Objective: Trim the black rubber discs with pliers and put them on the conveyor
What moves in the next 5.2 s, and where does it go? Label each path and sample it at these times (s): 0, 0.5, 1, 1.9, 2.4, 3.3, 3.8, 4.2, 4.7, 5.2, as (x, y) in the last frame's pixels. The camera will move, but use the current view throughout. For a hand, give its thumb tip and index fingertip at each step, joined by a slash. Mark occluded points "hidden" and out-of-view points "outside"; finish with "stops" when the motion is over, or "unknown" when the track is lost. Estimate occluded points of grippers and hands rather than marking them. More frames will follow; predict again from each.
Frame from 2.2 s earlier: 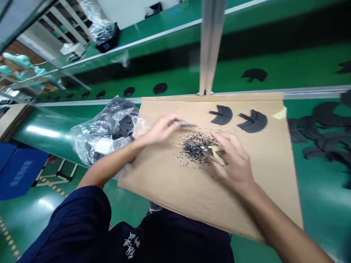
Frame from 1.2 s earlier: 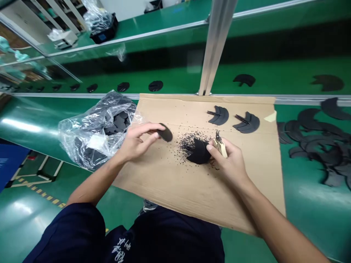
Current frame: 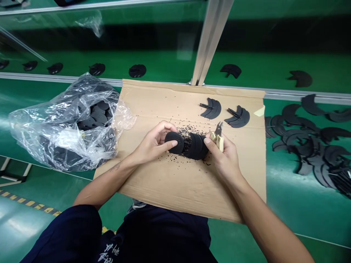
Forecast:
yellow-handled pliers: (218, 137) (215, 141) (209, 144) (200, 160) (200, 162) (201, 164) (205, 153) (198, 151) (199, 148) (203, 147)
black crescent piece with stem: (196, 146) (195, 149) (191, 151) (185, 149) (184, 154) (180, 165) (182, 148) (180, 149) (182, 150) (182, 144)
black rubber disc: (174, 142) (183, 147) (183, 149) (178, 149) (178, 154) (175, 166) (175, 148) (174, 149) (176, 150) (174, 145)
left hand: (179, 142)/(177, 133) (185, 145)/(188, 132) (185, 148)/(191, 135) (187, 155)/(187, 143) (183, 157)/(186, 147) (184, 161)/(185, 159) (185, 154)/(186, 144) (183, 154)/(187, 145) (184, 155)/(188, 146) (180, 148)/(183, 139)
right hand: (202, 136)/(206, 139) (199, 139)/(202, 142) (192, 145)/(197, 144) (193, 154)/(189, 153) (192, 156)/(187, 153) (187, 160)/(185, 159) (192, 151)/(190, 144) (196, 147)/(192, 141) (201, 143)/(197, 143) (195, 146)/(193, 139)

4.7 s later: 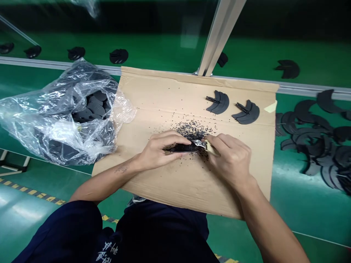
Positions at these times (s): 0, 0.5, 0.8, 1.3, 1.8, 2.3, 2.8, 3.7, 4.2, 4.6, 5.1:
yellow-handled pliers: (205, 145) (209, 144) (204, 154) (221, 153) (203, 150) (203, 152) (203, 152) (203, 153) stops
black crescent piece with stem: (186, 147) (187, 141) (186, 143) (186, 147) (188, 154) (189, 155) (189, 155) (189, 157) stops
black rubber disc: (180, 148) (178, 142) (180, 141) (179, 146) (181, 151) (181, 153) stops
left hand: (189, 153)/(193, 144) (185, 145)/(189, 135) (184, 145)/(189, 132) (180, 143)/(190, 141) (184, 149)/(193, 146) (185, 152)/(193, 149) stops
right hand: (207, 140)/(202, 139) (201, 143)/(199, 136) (199, 149)/(196, 147) (206, 147)/(203, 143) (209, 142)/(201, 139) (206, 141)/(203, 139) (204, 143)/(202, 140) (205, 144)/(202, 142) (208, 144)/(202, 140) (206, 145)/(200, 139) (203, 145)/(201, 143)

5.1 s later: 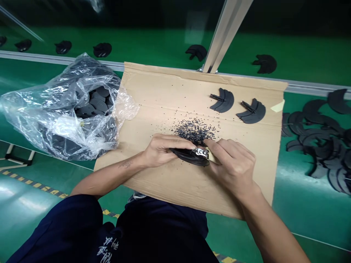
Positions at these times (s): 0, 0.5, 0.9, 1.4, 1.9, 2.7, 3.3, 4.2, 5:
yellow-handled pliers: (205, 153) (205, 155) (211, 148) (210, 146) (206, 169) (200, 165) (205, 154) (215, 152) (229, 144)
black crescent piece with stem: (192, 156) (192, 159) (190, 161) (192, 149) (187, 153) (194, 150) (158, 45) (134, 45) (134, 45)
black rubber disc: (184, 153) (184, 156) (182, 155) (185, 148) (181, 152) (189, 149) (154, 44) (131, 46) (131, 46)
black crescent piece with stem: (197, 51) (197, 51) (197, 51) (197, 51) (197, 51) (197, 51) (197, 51) (209, 143) (209, 145)
left hand: (188, 152)/(197, 150) (187, 152)/(197, 150) (187, 152)/(199, 149) (183, 142)/(200, 140) (188, 153)/(195, 148) (190, 157)/(197, 144) (157, 40)/(158, 38) (189, 122)/(194, 120) (107, 90)/(106, 91)
right hand: (207, 144)/(204, 142) (202, 148)/(199, 148) (209, 140)/(206, 137) (214, 139)/(208, 136) (202, 154)/(198, 153) (205, 149)/(197, 151) (218, 147)/(206, 142) (219, 146)/(212, 133) (209, 137)/(220, 146)

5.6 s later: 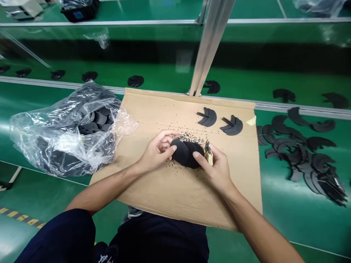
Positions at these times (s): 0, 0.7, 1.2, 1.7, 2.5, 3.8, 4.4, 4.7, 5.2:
yellow-handled pliers: (208, 153) (211, 150) (206, 153) (204, 156) (201, 170) (200, 159) (192, 160) (192, 159) (196, 155)
black crescent piece with stem: (193, 154) (194, 149) (191, 154) (189, 154) (180, 161) (178, 155) (179, 160) (179, 160) (179, 153)
black rubber disc: (179, 151) (178, 146) (179, 150) (180, 150) (179, 161) (171, 155) (173, 159) (173, 160) (171, 154)
left hand: (179, 145)/(176, 136) (177, 148)/(170, 140) (178, 151)/(176, 143) (179, 150)/(176, 143) (181, 164)/(184, 156) (181, 160)/(185, 150) (180, 164)/(186, 156) (181, 165)/(187, 157) (179, 157)/(182, 149)
right hand: (193, 149)/(201, 155) (194, 147)/(201, 153) (189, 151)/(197, 156) (188, 153)/(195, 157) (189, 165)/(189, 164) (190, 157)/(187, 151) (192, 152)/(190, 152) (194, 152)/(193, 156) (189, 154)/(187, 149)

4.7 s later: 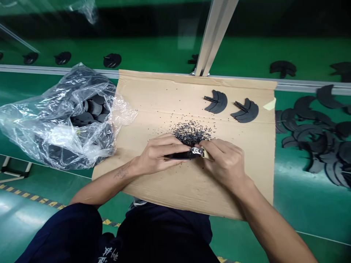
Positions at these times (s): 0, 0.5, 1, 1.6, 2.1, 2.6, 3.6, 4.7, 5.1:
yellow-handled pliers: (200, 151) (205, 147) (206, 167) (202, 151) (201, 154) (205, 146) (217, 149) (225, 147) (227, 143)
black crescent piece with stem: (185, 154) (185, 146) (191, 149) (193, 154) (194, 158) (174, 96) (127, 53) stops
black rubber disc: (178, 155) (176, 148) (185, 150) (187, 152) (188, 155) (170, 95) (134, 36) stops
black crescent piece with stem: (194, 60) (194, 60) (194, 60) (194, 60) (194, 60) (194, 60) (189, 77) (203, 149) (204, 147)
black rubber disc: hidden hidden hidden hidden hidden hidden hidden (117, 104) (185, 133)
left hand: (187, 159)/(194, 150) (185, 150)/(189, 141) (176, 145)/(190, 143) (178, 151)/(192, 146) (182, 153)/(192, 149) (162, 94)/(170, 96) (175, 77)/(175, 79) (100, 104)/(107, 100) (182, 134)/(180, 115)
right hand: (202, 144)/(200, 148) (196, 146)/(194, 141) (197, 157)/(192, 156) (206, 144)/(199, 141) (206, 145)/(199, 146) (201, 145)/(203, 134) (222, 143)/(215, 126) (204, 145)/(222, 155) (204, 144)/(208, 143)

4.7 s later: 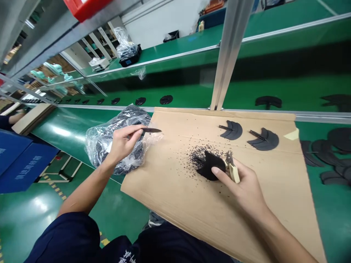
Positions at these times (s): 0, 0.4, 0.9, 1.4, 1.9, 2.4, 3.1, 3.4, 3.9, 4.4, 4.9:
yellow-handled pliers: (231, 167) (234, 165) (231, 165) (226, 167) (226, 168) (224, 171) (220, 183) (218, 182) (218, 182) (219, 172) (214, 173)
black crescent piece with stem: (211, 166) (212, 165) (213, 164) (208, 167) (208, 167) (206, 166) (203, 172) (201, 173) (201, 173) (197, 167) (197, 170)
black rubber disc: (151, 130) (197, 153) (197, 161) (197, 163) (197, 163) (197, 165) (195, 169) (194, 171) (193, 171) (189, 167) (191, 169)
left hand: (142, 129)/(146, 127) (195, 154)/(194, 140) (198, 164)/(198, 156) (198, 165)/(200, 152) (198, 164)/(200, 153) (198, 165)/(200, 161) (198, 172)/(205, 162) (196, 172)/(204, 165) (198, 174)/(204, 167) (198, 171)/(201, 162) (199, 174)/(203, 166)
right hand: (212, 164)/(231, 176) (213, 163)/(218, 165) (211, 162)/(217, 165) (207, 165)/(212, 167) (206, 165)/(214, 168) (206, 167)/(209, 163) (210, 176)/(204, 172) (208, 177)/(203, 174) (206, 176)/(202, 174) (210, 170)/(206, 163) (214, 167)/(210, 164)

